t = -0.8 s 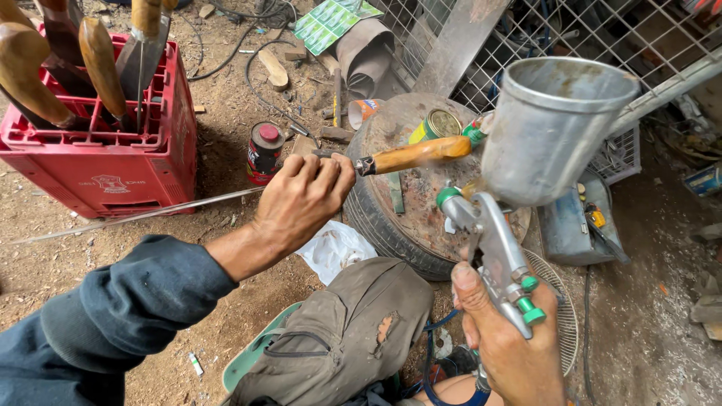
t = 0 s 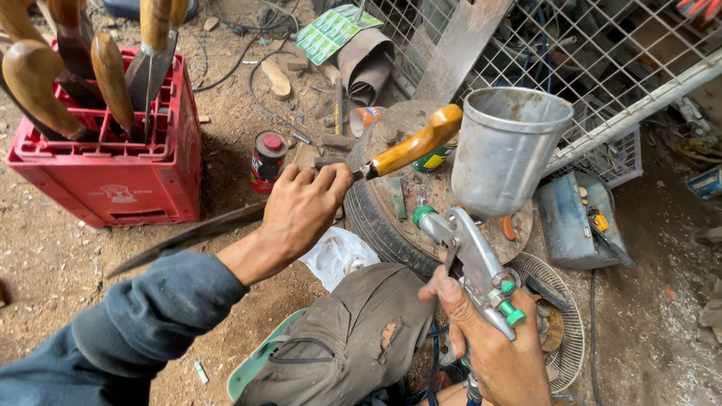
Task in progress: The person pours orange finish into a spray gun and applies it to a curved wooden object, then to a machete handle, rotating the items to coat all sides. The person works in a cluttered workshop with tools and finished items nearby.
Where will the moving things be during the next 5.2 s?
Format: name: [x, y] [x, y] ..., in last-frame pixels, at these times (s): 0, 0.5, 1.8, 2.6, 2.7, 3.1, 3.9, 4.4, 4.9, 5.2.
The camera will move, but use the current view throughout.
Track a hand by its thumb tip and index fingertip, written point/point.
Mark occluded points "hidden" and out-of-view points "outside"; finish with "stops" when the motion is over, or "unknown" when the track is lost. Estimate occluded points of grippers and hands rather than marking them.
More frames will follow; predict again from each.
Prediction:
machete with curved orange wooden handle: [333, 184] [317, 180] [337, 218] [346, 207] [347, 208] [339, 207] [339, 223] stops
metal spray gun with cup and green knobs: [487, 214] [579, 206] [541, 219] [465, 231] [464, 230] [535, 220] [531, 231] [562, 226] [508, 236] [558, 225]
left hand: [330, 192]/[339, 170] [312, 189]/[317, 178] [339, 229]/[344, 216] [350, 221]/[346, 213] [349, 222]/[345, 210] [343, 218]/[340, 222] [345, 221]/[345, 243] [344, 223]/[342, 247] stops
right hand: [448, 281]/[438, 276] [524, 273]/[514, 254] [495, 281]/[486, 268] [435, 301]/[429, 272] [432, 298]/[429, 272] [479, 273]/[476, 249] [476, 288]/[469, 281] [499, 278]/[492, 263] [456, 297]/[449, 291] [494, 276]/[488, 259]

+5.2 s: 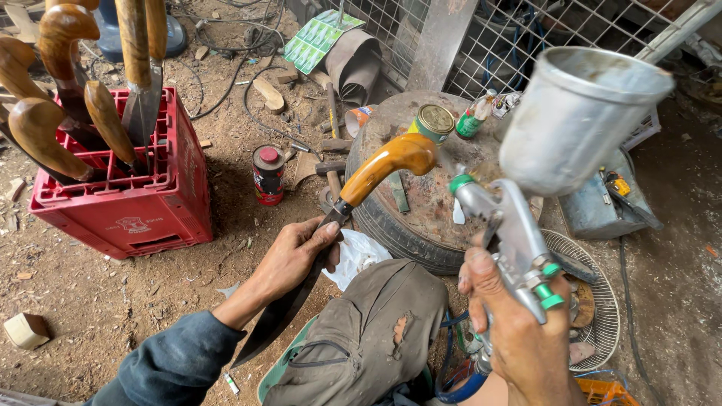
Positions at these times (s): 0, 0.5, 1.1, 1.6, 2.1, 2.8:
machete with curved orange wooden handle: [329, 226] [335, 242] [348, 239] [341, 239] [336, 239] [329, 249]
metal spray gun with cup and green knobs: [535, 194] [559, 195] [486, 215] [443, 228] [475, 206] [523, 203]
left hand: [335, 224]/[337, 247] [336, 229]/[347, 255] [346, 220]/[362, 251] [346, 217]/[356, 242] [344, 226]/[348, 246] [333, 257]/[337, 265]
right hand: [478, 252]/[474, 237] [493, 257]/[497, 236] [435, 278]/[434, 264] [411, 291]/[410, 264] [432, 266]/[429, 260] [483, 283]/[484, 245]

